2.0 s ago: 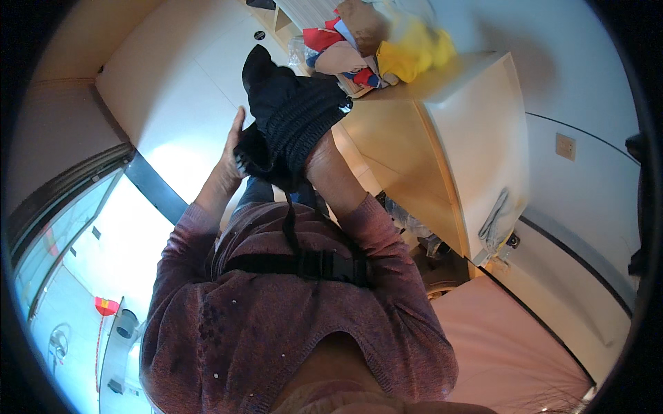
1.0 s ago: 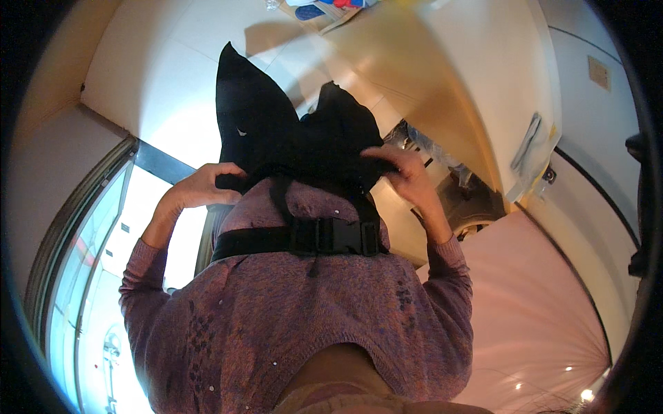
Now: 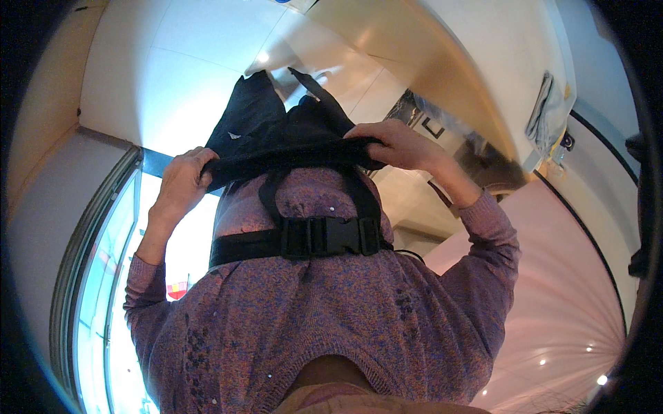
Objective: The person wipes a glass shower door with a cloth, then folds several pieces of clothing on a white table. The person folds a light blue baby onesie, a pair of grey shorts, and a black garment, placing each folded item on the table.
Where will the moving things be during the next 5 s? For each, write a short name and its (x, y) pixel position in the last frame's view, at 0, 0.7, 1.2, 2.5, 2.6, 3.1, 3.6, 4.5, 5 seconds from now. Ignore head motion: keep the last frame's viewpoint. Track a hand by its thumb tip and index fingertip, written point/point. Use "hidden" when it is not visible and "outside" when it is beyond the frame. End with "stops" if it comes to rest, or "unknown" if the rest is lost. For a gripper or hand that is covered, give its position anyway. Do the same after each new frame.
black pants: (285, 135) (292, 127) (285, 94) (276, 61) (275, 70) (270, 80) (267, 80) (260, 77) (254, 62)
left hand: (201, 173)/(211, 158) (243, 185)/(249, 161) (236, 114)/(231, 122) (249, 86)/(256, 66) (249, 85)/(254, 70) (269, 93)/(266, 79) (234, 89)/(251, 76) (239, 83)/(251, 44) (247, 80)/(247, 59)
right hand: (369, 153)/(345, 137) (360, 177)/(338, 153) (327, 89)/(318, 77) (301, 75)/(284, 40) (301, 87)/(279, 55) (281, 96)/(277, 62) (275, 99)/(271, 71) (276, 97)/(273, 69) (273, 90)/(274, 62)

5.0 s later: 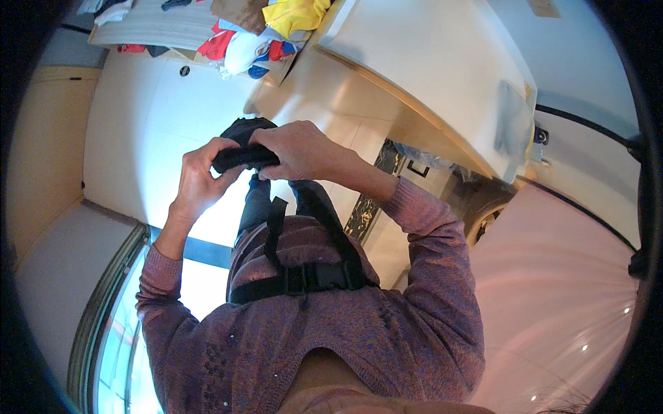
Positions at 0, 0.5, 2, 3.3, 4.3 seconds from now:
black pants: (245, 151) (253, 123) (294, 161) (322, 149) (383, 26)
left hand: (241, 167)/(238, 150) (236, 138)/(235, 116) (326, 227)/(296, 177) (395, 130)/outside outside
right hand: (263, 173)/(260, 149) (255, 145)/(248, 104) (337, 138)/(341, 130) (360, 165)/(360, 155) (466, 62)/(472, 64)

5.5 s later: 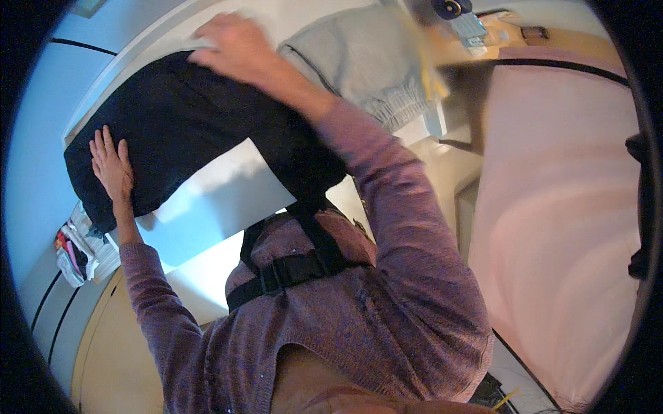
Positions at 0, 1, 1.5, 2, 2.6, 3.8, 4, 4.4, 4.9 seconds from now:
black pants: (202, 109) (209, 104) (213, 101) (211, 110) (214, 107) (218, 133) (228, 123) (234, 126) (227, 129)
folded grey shorts: (357, 64) (351, 58) (348, 42) (339, 64) stops
right hand: (196, 60)/(204, 43) (354, 99)/(361, 57) (333, 31)/outside (341, 159)/(347, 136) (417, 107)/(416, 99) (386, 116)/(394, 115) (365, 157)/(373, 149) (356, 147)/(355, 138) (379, 108)/(376, 99)

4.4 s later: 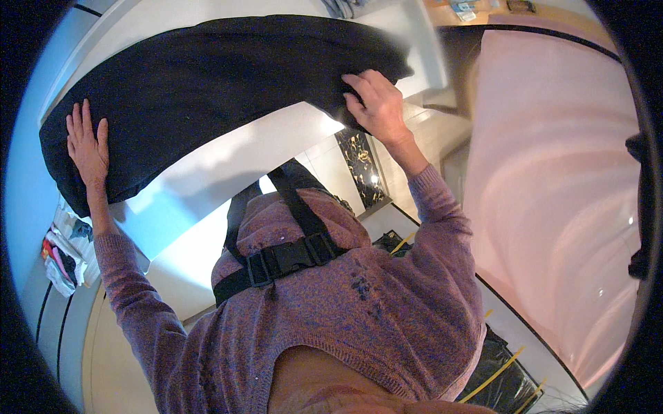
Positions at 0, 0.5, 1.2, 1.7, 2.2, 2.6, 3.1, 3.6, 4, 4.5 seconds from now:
black pants: (223, 77) (217, 75) (217, 78) (214, 80) (208, 78) (205, 79) (202, 80) (204, 77) (216, 78) (216, 78)
right hand: (355, 92)/(354, 81) (380, 47)/(378, 37) (366, 72)/(371, 62) (338, 93)/(345, 84) (321, 78)/(323, 72) (329, 62)/(332, 57) (323, 52)/(326, 45) (339, 61)/(339, 41) (362, 59)/(369, 45) (390, 53)/(395, 39)

